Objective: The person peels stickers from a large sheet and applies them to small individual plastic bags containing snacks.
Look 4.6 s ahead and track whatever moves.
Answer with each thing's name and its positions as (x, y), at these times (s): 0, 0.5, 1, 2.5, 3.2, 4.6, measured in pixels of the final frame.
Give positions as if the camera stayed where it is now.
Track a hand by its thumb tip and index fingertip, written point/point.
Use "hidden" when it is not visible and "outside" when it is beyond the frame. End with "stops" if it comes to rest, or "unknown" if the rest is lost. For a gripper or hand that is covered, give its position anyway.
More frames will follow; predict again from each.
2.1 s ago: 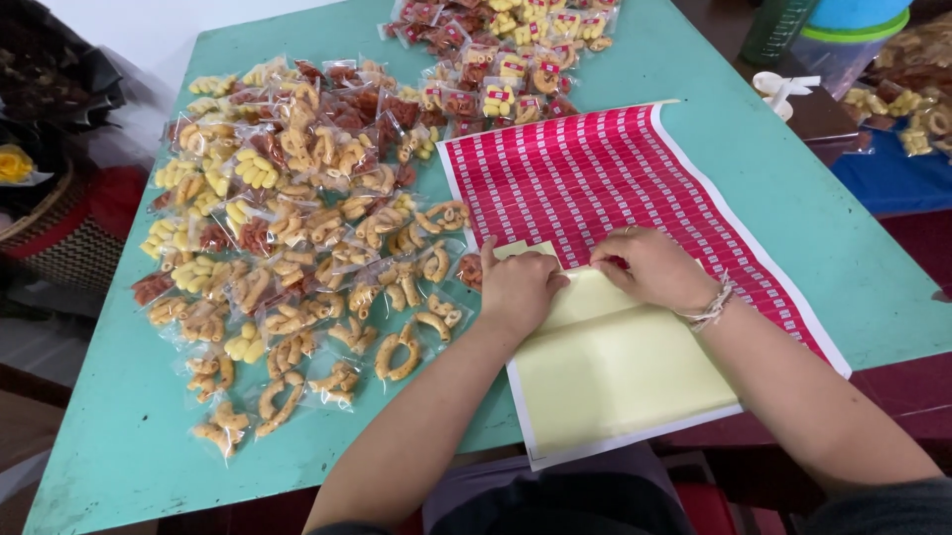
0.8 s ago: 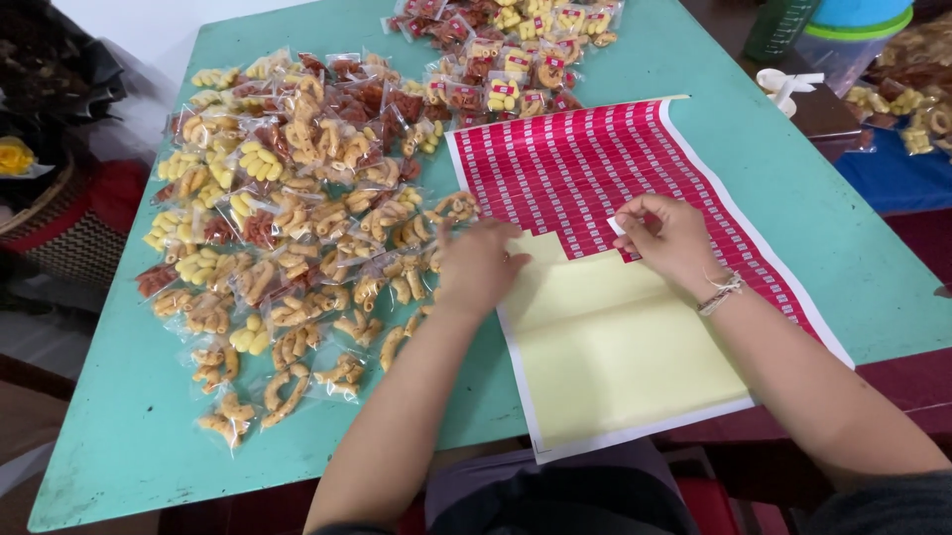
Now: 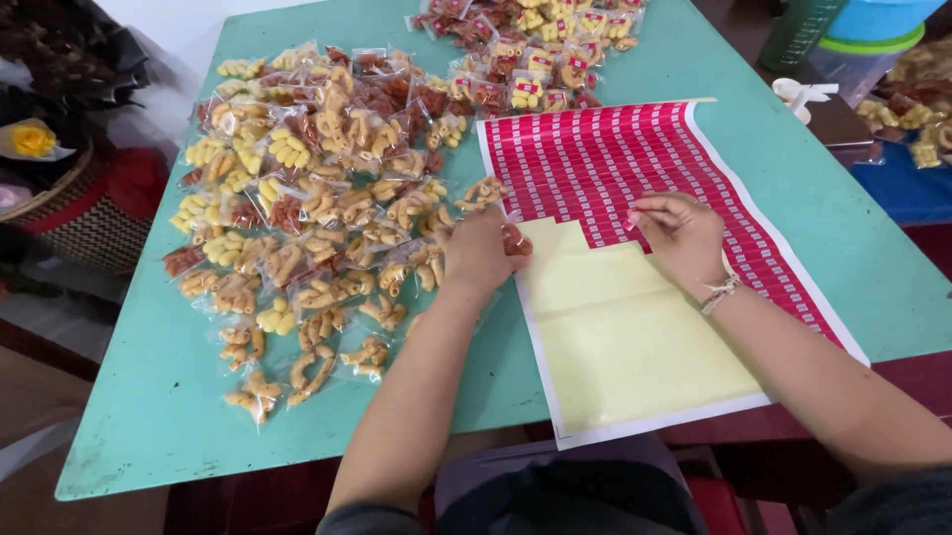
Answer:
clear bag of reddish-brown snacks: (515, 241) (556, 258) (557, 261) (535, 224) (538, 216) (542, 214)
small red sticker: (634, 218) (640, 213) (705, 144) (584, 182) (600, 175) (560, 220)
left hand: (527, 260)/(504, 234) (577, 282)/(560, 248) (578, 286)/(556, 256) (550, 215)/(542, 204) (560, 231)/(544, 188) (563, 233)/(549, 198)
right hand: (636, 216)/(636, 199) (637, 213)/(636, 204) (713, 133)/(713, 137) (565, 226)/(596, 175) (586, 202)/(610, 170) (563, 214)/(569, 205)

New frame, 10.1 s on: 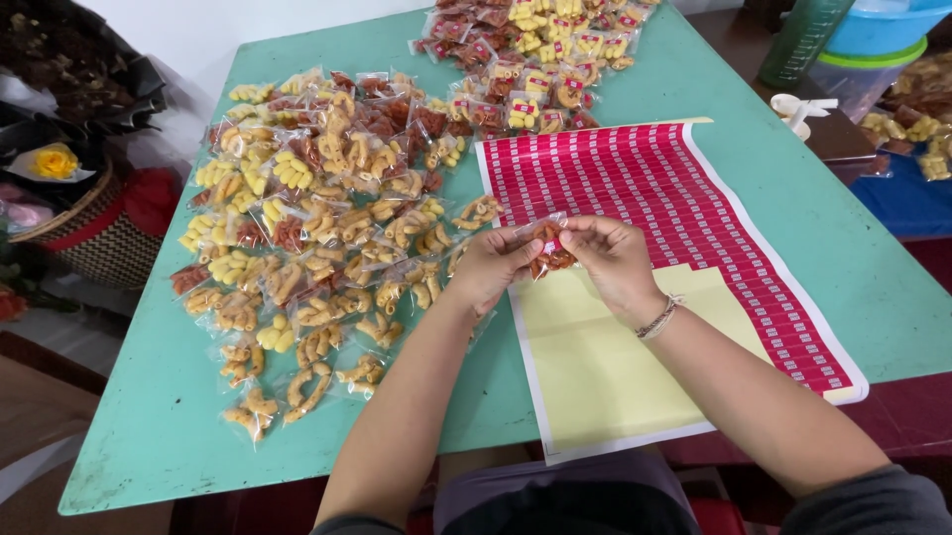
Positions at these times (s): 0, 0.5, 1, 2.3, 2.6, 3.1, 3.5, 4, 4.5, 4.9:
left hand: (548, 239)/(550, 229) (553, 244)/(547, 223) (554, 253)/(545, 229) (543, 249)/(539, 238) (540, 250)/(539, 237) (548, 262)/(545, 241) stops
right hand: (559, 230)/(563, 220) (547, 242)/(554, 218) (545, 246)/(552, 222) (543, 256)/(548, 232) (553, 250)/(551, 232) (547, 248)/(550, 231) (548, 245)/(552, 230) (548, 242)/(549, 230) (551, 240)/(551, 228) (539, 259)/(543, 230)

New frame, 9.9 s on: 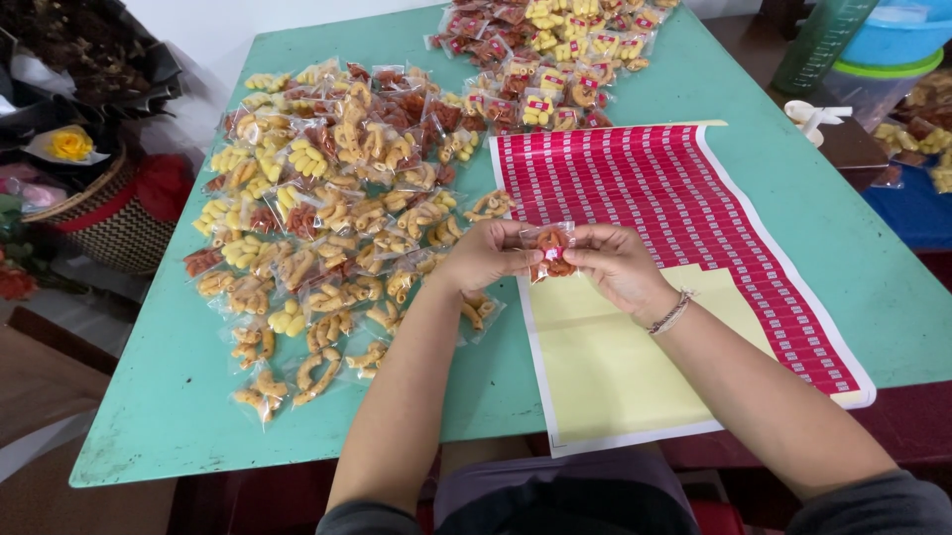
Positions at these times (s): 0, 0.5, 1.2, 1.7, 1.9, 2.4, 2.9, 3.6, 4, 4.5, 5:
clear bag of reddish-brown snacks: (552, 251) (548, 253) (551, 255) (565, 229) (581, 207) (644, 170) (565, 242) (597, 185) (578, 122) (579, 89) (592, 93)
small red sticker: (552, 254) (554, 257) (554, 255) (566, 231) (579, 207) (644, 172) (573, 249) (597, 181) (578, 120) (586, 106) (593, 91)
left hand: (547, 258)/(548, 234) (560, 266)/(554, 233) (550, 259)/(549, 234) (541, 255)/(538, 223) (545, 305)/(536, 263) (548, 301)/(532, 259) (570, 254)/(561, 234) (548, 263)/(538, 247) (545, 280)/(529, 279) (544, 285)/(524, 287) (529, 271)/(509, 257)
right hand: (562, 254)/(561, 235) (553, 259)/(557, 239) (567, 256)/(558, 239) (570, 244)/(571, 224) (586, 222)/(593, 205) (650, 193)/(649, 176) (569, 262)/(574, 233) (608, 191)/(611, 183) (577, 105)/(596, 106) (551, 98)/(566, 76) (559, 205)/(551, 188)

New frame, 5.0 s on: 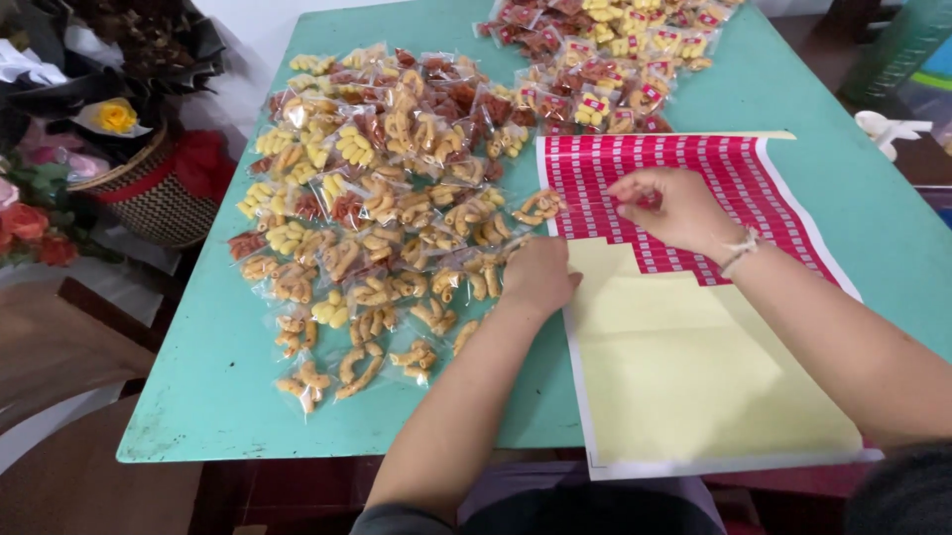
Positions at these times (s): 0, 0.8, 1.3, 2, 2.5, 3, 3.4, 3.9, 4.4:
left hand: (580, 279)/(558, 262) (633, 287)/(628, 253) (634, 288)/(631, 274) (634, 280)/(630, 276) (638, 287)/(634, 263) (630, 284)/(630, 268) (630, 285)/(631, 269) (639, 294)/(633, 278) (638, 296)/(630, 280)
right hand: (619, 213)/(612, 194) (657, 290)/(654, 255) (662, 288)/(652, 271) (663, 289)/(654, 283) (663, 289)/(652, 267) (659, 288)/(650, 274) stops

